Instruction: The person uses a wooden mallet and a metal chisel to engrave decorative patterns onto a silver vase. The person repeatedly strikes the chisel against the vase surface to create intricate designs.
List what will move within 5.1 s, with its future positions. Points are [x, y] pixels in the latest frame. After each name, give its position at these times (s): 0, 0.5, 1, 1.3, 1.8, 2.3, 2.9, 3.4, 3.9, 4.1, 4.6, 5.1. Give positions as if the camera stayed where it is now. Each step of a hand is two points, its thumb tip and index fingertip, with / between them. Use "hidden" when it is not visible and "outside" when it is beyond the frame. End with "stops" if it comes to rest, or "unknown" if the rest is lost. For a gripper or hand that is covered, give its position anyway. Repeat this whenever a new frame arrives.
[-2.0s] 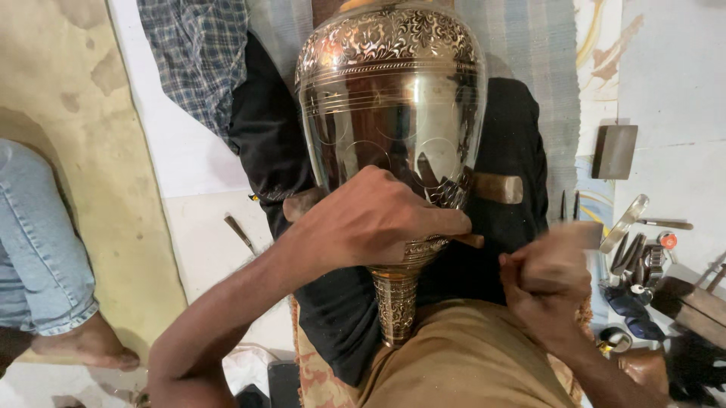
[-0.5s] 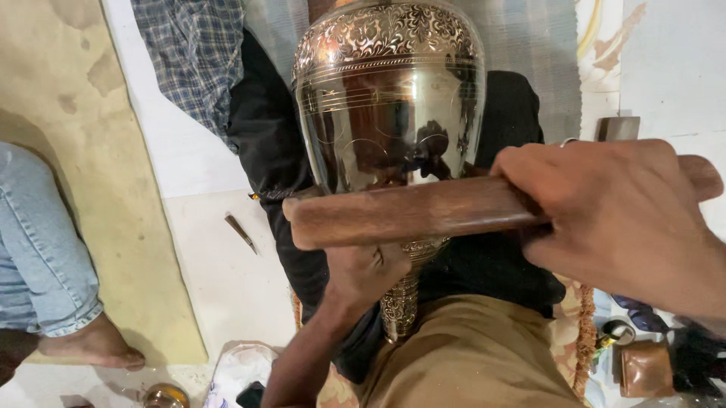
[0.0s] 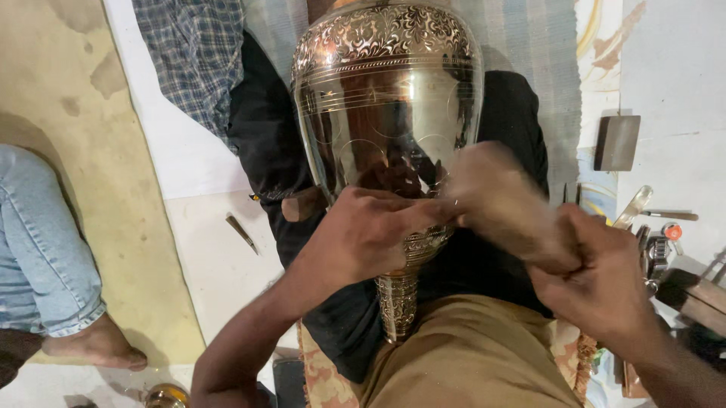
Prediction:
wooden mallet stick: [524, 221] [507, 255] [543, 248] [568, 253] [509, 203] [408, 210] [482, 202] [493, 206] [501, 226] [535, 233] [495, 230] [543, 247]
small metal chisel: [449, 219] [450, 233] [470, 230] [468, 223] [388, 249] [378, 266] [386, 260] [417, 245] [448, 230] [462, 224] [468, 213] [467, 220]
left hand: [402, 245]/[435, 218] [404, 219]/[452, 217] [406, 202]/[494, 211] [408, 208]/[472, 202] [388, 229]/[405, 211] [379, 235]/[377, 219] [391, 234]/[395, 211] [395, 241]/[417, 214] [405, 244]/[437, 209] [408, 244]/[453, 211] [418, 207]/[466, 199] [414, 202]/[478, 203]
right hand: [532, 268]/[533, 227] [502, 282]/[516, 271] [501, 269]/[521, 259] [510, 267]/[528, 254] [552, 247]/[549, 206] [507, 238]/[481, 176] [509, 230]/[489, 176] [537, 246]/[541, 213] [530, 260]/[537, 230] [516, 252]/[530, 233] [482, 268]/[496, 255] [505, 256]/[517, 248]

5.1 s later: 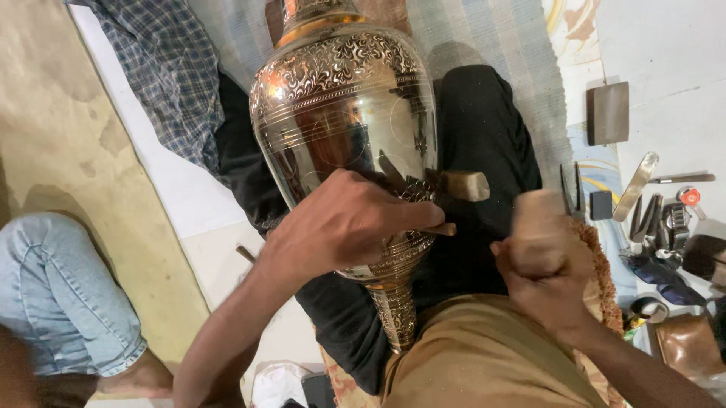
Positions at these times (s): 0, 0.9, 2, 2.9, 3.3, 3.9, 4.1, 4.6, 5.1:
wooden mallet stick: [538, 238] [436, 203] [415, 201] [509, 216] [493, 227] [491, 227] [493, 200] [431, 178] [453, 190]
small metal chisel: [438, 228] [353, 265] [367, 266] [413, 203] [441, 220] [400, 239] [387, 245] [354, 261] [359, 270]
left hand: [384, 216]/[445, 209] [360, 240]/[350, 235] [366, 242]/[382, 218] [393, 224]/[416, 191] [384, 202]/[452, 202] [386, 220]/[440, 207] [375, 247]/[412, 195] [357, 236]/[369, 206] [357, 243]/[357, 231]
right hand: [499, 251]/[510, 242] [503, 232]/[485, 187] [508, 224]/[495, 182] [484, 264]/[493, 243] [483, 268]/[500, 253] [504, 256]/[516, 240] [530, 243]/[531, 209] [504, 212]/[501, 180] [482, 225]/[463, 169]

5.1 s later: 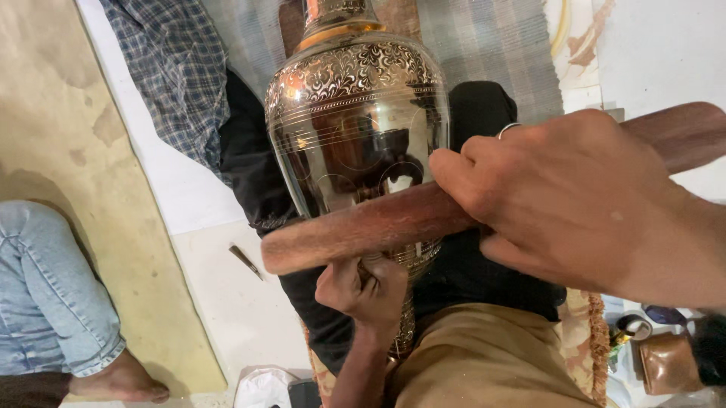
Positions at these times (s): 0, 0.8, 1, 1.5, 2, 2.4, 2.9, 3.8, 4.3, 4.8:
wooden mallet stick: [465, 197] [404, 222] [383, 220] [442, 186] [524, 187] [460, 183] [450, 183] [503, 211] [559, 164] [463, 215]
small metal chisel: [364, 273] [364, 281] [366, 272] [388, 210] [427, 210] [361, 256] [355, 267] [420, 220] [398, 221] [358, 277]
left hand: [362, 246]/[364, 234] [374, 240]/[369, 226] [372, 239]/[373, 223] [370, 235]/[384, 199] [375, 237]/[417, 194] [363, 236]/[379, 206] [354, 246]/[347, 223] [380, 237]/[412, 208] [362, 243]/[385, 207] [355, 249]/[357, 207]
right hand: [492, 232]/[477, 177] [467, 248]/[444, 182] [472, 229]/[441, 178] [480, 239]/[481, 212] [519, 242]/[522, 213] [523, 221]/[521, 188] [492, 209]/[476, 168] [523, 263]/[528, 229] [513, 239]/[526, 222] [515, 254]/[517, 216]

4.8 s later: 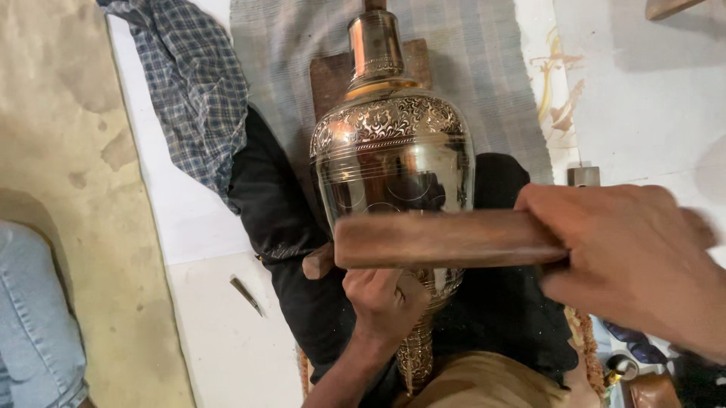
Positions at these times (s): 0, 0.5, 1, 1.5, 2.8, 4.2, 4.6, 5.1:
wooden mallet stick: [499, 238] [490, 228] [566, 250] [489, 224] [515, 214] [556, 289] [522, 241] [482, 223]
small metal chisel: [399, 292] [384, 296] [440, 227] [428, 238] [464, 226] [495, 243] [459, 261] [416, 282]
left hand: [394, 266]/[403, 226] [380, 268]/[382, 253] [441, 236]/[435, 210] [419, 238]/[420, 219] [436, 249]/[454, 229] [444, 232]/[505, 232] [450, 254]/[481, 215] [416, 260]/[424, 235]
right hand: [548, 274]/[550, 240] [536, 258]/[522, 219] [538, 265]/[532, 252] [544, 265]/[540, 212] [547, 263]/[549, 237] [507, 292]/[519, 292] [545, 291]/[545, 257] [563, 251]/[544, 209]

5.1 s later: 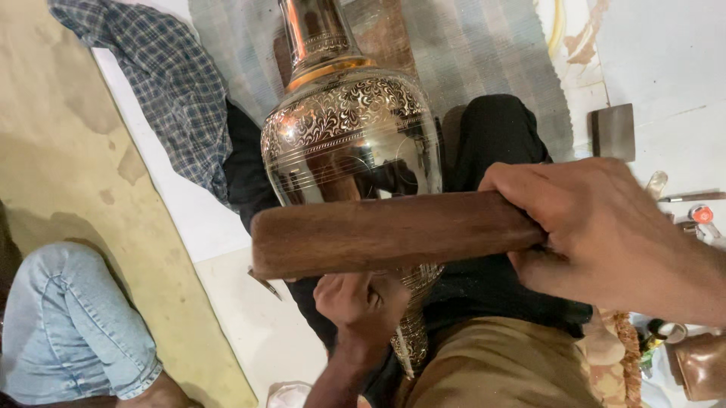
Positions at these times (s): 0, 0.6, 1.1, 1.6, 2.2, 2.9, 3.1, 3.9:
wooden mallet stick: [431, 229] [350, 236] [368, 223] [477, 215] [514, 257] [486, 200] [467, 212] [391, 224]
small metal chisel: [371, 295] [367, 295] [367, 282] [398, 264] [439, 240] [364, 286] [365, 287] [356, 293]
left hand: [373, 269]/[376, 245] [363, 262]/[361, 258] [369, 259]/[374, 242] [378, 261]/[404, 217] [385, 246]/[445, 223] [366, 262]/[368, 237] [363, 262]/[356, 239] [350, 260]/[344, 246]
right hand: [524, 255]/[501, 207] [487, 248]/[447, 197] [495, 247]/[480, 187] [532, 265]/[523, 221] [515, 281]/[526, 265] [538, 234]/[526, 193] [526, 246]/[514, 198] [423, 273]/[376, 207]

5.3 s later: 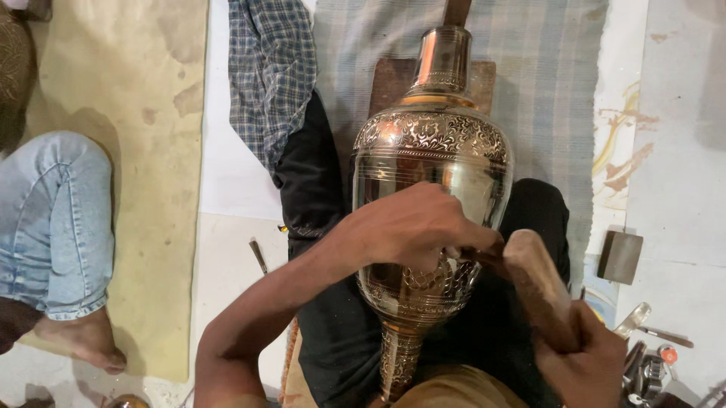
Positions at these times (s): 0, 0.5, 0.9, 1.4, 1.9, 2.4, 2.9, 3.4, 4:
wooden mallet stick: [544, 292] [522, 216] [529, 223] [480, 211] [508, 206] [512, 212] [569, 298] [542, 225] [483, 222]
small metal chisel: [483, 257] [444, 217] [404, 270] [397, 267] [405, 265] [451, 224] [486, 255] [463, 229] [399, 282]
left hand: [444, 248]/[506, 248] [427, 246]/[447, 219] [413, 244]/[421, 226] [404, 248]/[392, 225] [411, 250]/[414, 226] [420, 250]/[442, 220] [436, 245]/[502, 242] [427, 247]/[452, 225] [406, 251]/[404, 240]
right hand: [537, 333]/[554, 325] [583, 271]/[575, 225] [580, 258]/[571, 227] [533, 248]/[484, 154] [518, 237]/[491, 168] [537, 279]/[540, 253] [550, 336]/[563, 309] [596, 295]/[578, 257] [521, 254]/[513, 203]

